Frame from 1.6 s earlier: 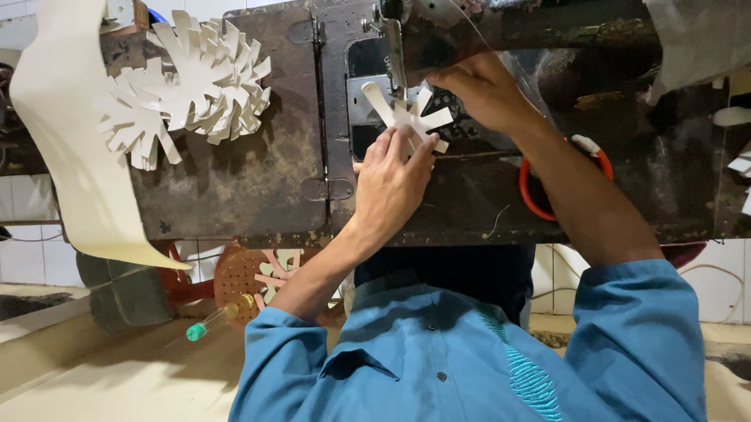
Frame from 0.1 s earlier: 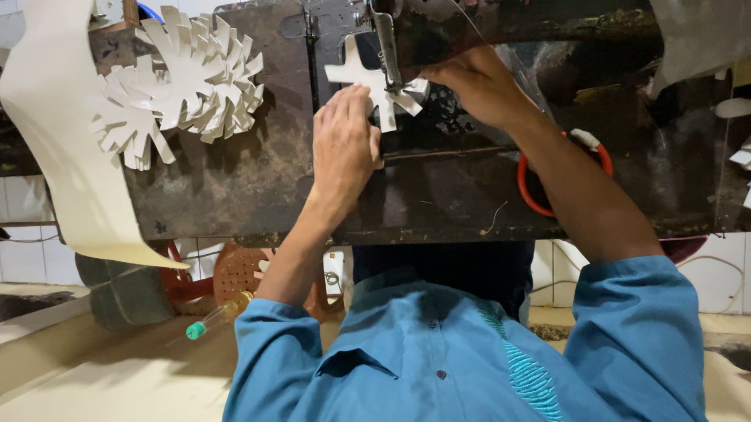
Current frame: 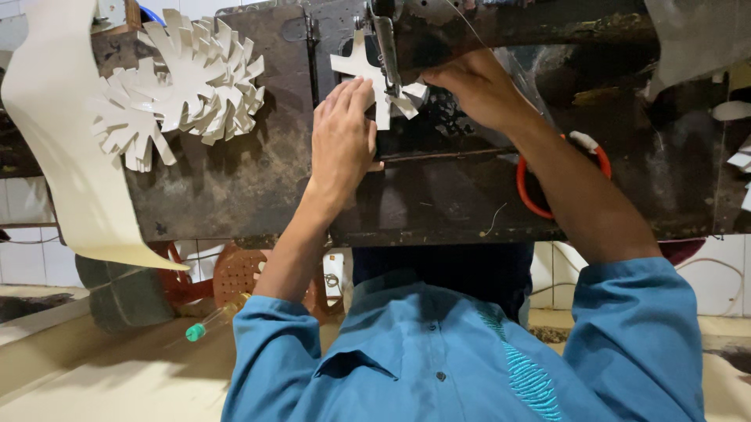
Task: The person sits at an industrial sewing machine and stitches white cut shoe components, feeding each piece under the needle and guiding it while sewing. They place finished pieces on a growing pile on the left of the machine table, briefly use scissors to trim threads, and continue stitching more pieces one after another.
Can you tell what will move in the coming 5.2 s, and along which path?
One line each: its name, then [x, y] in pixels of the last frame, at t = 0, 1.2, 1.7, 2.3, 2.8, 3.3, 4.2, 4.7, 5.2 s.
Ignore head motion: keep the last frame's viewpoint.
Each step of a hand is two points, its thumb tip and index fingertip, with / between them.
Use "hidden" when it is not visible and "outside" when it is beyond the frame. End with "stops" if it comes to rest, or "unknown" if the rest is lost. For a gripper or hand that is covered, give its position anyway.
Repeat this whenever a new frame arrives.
white fringed shoe piece: [378, 80] [377, 71] [376, 116] [396, 120] [398, 117] [395, 106] [376, 92] [371, 73] [376, 66]
left hand: [369, 121]/[367, 82] [391, 103]/[393, 74] [418, 165]/[382, 120] [416, 153]/[405, 119] [428, 156]/[422, 133] [435, 151]/[416, 126] [370, 133]/[363, 99] [393, 108]/[374, 73] [391, 103]/[382, 72]
right hand: [428, 75]/[419, 73] [426, 73]/[420, 72] [434, 75]/[440, 92] [435, 71]/[431, 82] [433, 76]/[423, 71] [433, 75]/[426, 81] [432, 76]/[423, 82] [427, 74]/[427, 87] [426, 72]/[421, 78]

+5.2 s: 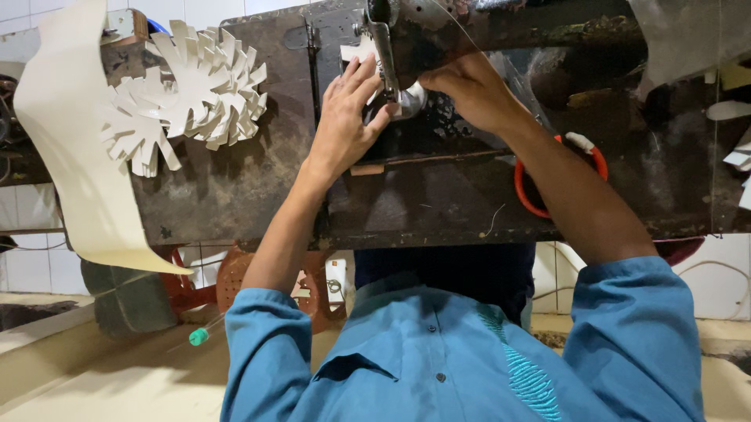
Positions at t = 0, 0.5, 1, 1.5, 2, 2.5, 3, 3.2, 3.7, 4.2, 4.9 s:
white fringed shoe piece: [375, 73] [363, 76] [392, 136] [395, 129] [393, 120] [382, 107] [378, 96] [380, 93] [377, 85] [361, 78] [401, 125]
left hand: [391, 109]/[382, 78] [395, 127]/[373, 92] [440, 174]/[403, 135] [424, 158]/[424, 137] [439, 156]/[422, 128] [424, 147]/[406, 131] [368, 120]/[371, 87] [385, 114]/[376, 86] [395, 112]/[385, 79] [397, 132]/[367, 96] [426, 155]/[403, 139]
right hand: [424, 78]/[420, 84] [427, 79]/[441, 98] [431, 80]/[446, 98] [431, 79]/[440, 97] [431, 81]/[435, 96] [428, 79]/[434, 94] [428, 80]/[428, 95] [428, 81]/[422, 89] [427, 80]/[423, 90] [431, 80]/[433, 94] [434, 77]/[431, 88]

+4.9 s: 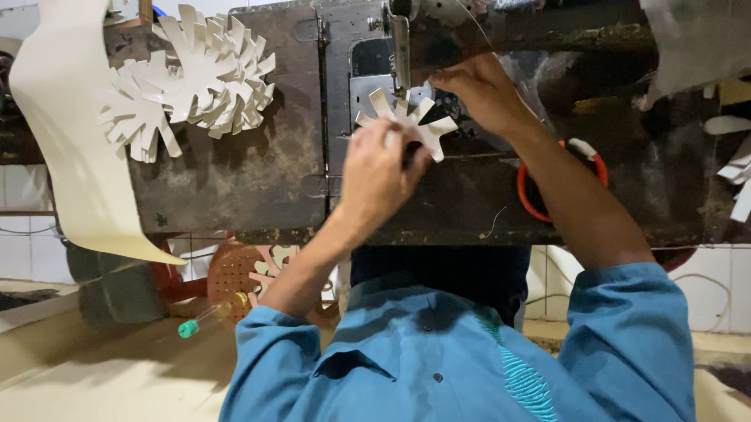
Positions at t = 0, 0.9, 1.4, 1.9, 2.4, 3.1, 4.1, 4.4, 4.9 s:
white fringed shoe piece: [405, 124] [410, 116] [398, 104] [388, 92] [391, 98] [396, 93] [396, 122] [403, 119] [402, 113]
left hand: [429, 155]/[407, 138] [395, 147]/[397, 127] [370, 133]/[382, 114] [370, 92]/[367, 76] [408, 115]/[395, 68] [400, 109]/[403, 69] [445, 173]/[398, 126] [435, 163]/[409, 129] [401, 154]/[402, 128]
right hand: [439, 79]/[436, 90] [436, 81]/[437, 96] [435, 81]/[432, 94] [438, 80]/[423, 85] [431, 81]/[422, 72] [433, 82]/[439, 101] [439, 82]/[440, 92] [439, 79]/[430, 79] [435, 81]/[434, 90]

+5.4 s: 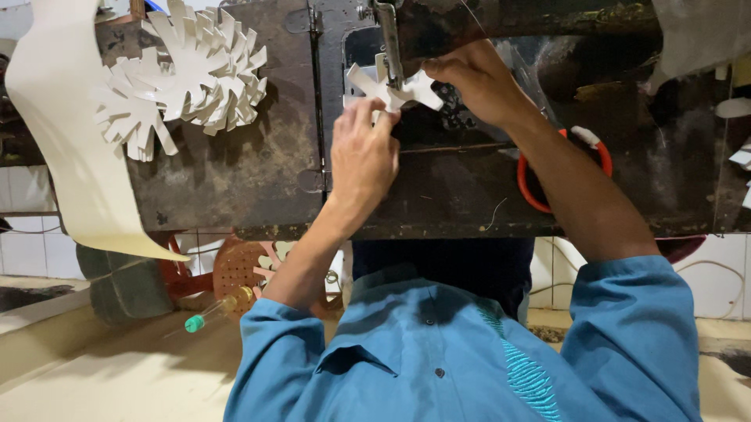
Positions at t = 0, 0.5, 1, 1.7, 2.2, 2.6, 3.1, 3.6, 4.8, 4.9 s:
white fringed shoe piece: [397, 93] [387, 75] [386, 72] [397, 80] [387, 71] [374, 47] stops
white fringed shoe piece: [134, 107] [134, 107] [134, 107] [134, 107] [134, 107] [134, 107] [127, 92] [392, 109] [403, 130] [403, 130]
left hand: [387, 143]/[392, 118] [368, 80]/[361, 65] [407, 109]/[384, 62] [392, 100]/[394, 60] [391, 89]/[398, 53] [348, 89]/[326, 49] [151, 89]/[136, 90] [397, 144]/[376, 114] [412, 128]/[401, 99] [413, 129]/[400, 101]
right hand: [435, 68]/[424, 75] [432, 67]/[424, 77] [429, 71]/[425, 74] [426, 68]/[428, 74] [426, 61]/[414, 60] [456, 41]/[445, 32] [461, 68]/[466, 28] [438, 147]/[428, 104] [438, 36]/[440, 33] [439, 40]/[444, 45]

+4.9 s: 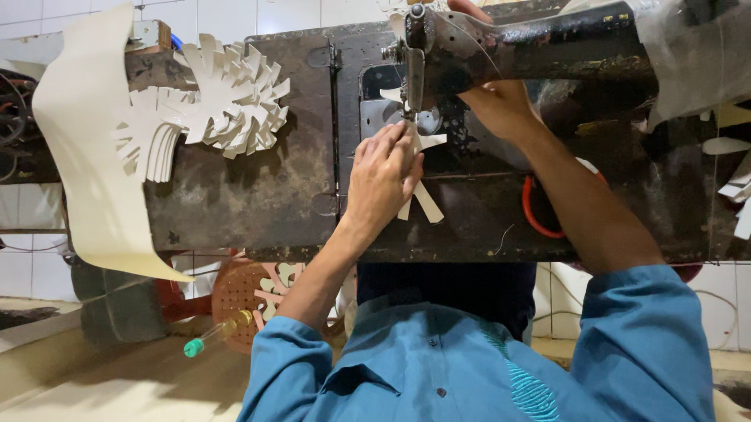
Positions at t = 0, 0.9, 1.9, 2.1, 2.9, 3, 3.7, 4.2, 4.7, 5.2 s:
white fringed shoe piece: [412, 158] [407, 142] [379, 106] [378, 103] [379, 83] [378, 82] [375, 70] [365, 80] stops
red-handled scissors: [556, 179] [556, 179] [556, 179] [556, 179] [556, 179] [556, 179] [556, 179] [522, 198] [470, 157] [465, 160]
left hand: [420, 157]/[409, 131] [410, 154]/[406, 133] [382, 129]/[391, 108] [396, 128]/[395, 101] [403, 129]/[400, 103] [402, 127]/[405, 99] [393, 104]/[399, 69] [427, 37]/[435, 18] [452, 20]/outside [438, 24]/[438, 7]
right hand: [445, 78]/[449, 82] [493, 156]/[493, 112] [441, 106]/[447, 115] [438, 105]/[441, 107] [668, 67]/[700, 24] [657, 70]/[692, 29] [656, 119]/[719, 77] [515, 203]/[499, 179] [471, 153]/[448, 155] [463, 150]/[448, 165]

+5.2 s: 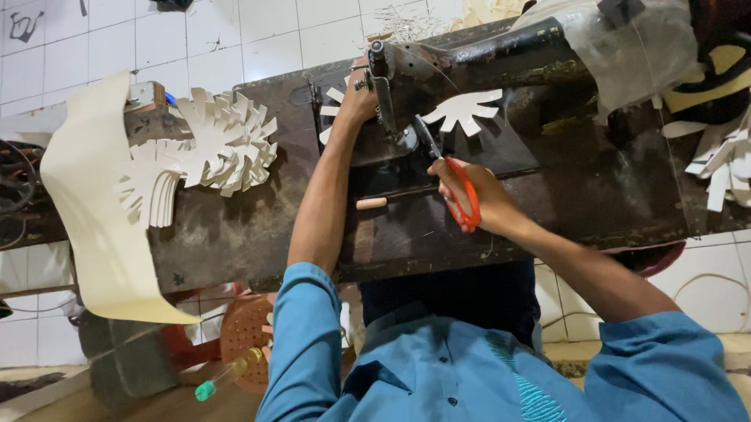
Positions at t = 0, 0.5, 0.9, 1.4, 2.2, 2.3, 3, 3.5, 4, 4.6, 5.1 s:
white fringed shoe piece: [462, 109] [329, 37] [209, 118] stops
white fringed shoe piece: [337, 113] [337, 113] [337, 113] [346, 102] [371, 178] [371, 178] [370, 179] [415, 178] [417, 175] [405, 169] [405, 161]
red-handled scissors: [446, 171] [470, 178] [504, 161] [547, 166] stops
left hand: [405, 55]/[403, 40] [291, 14]/[293, 20] [160, 127]/[138, 134] [381, 122]/[385, 98] [379, 160]/[375, 141] [379, 159]/[375, 141] [379, 157]/[370, 142] [404, 186]/[392, 161] [406, 181]/[394, 159] [427, 201]/[400, 169] [423, 196]/[402, 166]
right hand: [443, 163]/[433, 179] [474, 195]/[485, 158] [503, 175]/[528, 144] [460, 158]/[465, 122] [429, 117]/[440, 135] [429, 119]/[447, 136] [430, 120]/[432, 129] [424, 113]/[427, 124] [421, 116]/[444, 136] [420, 160]/[404, 149] [417, 162]/[406, 149]

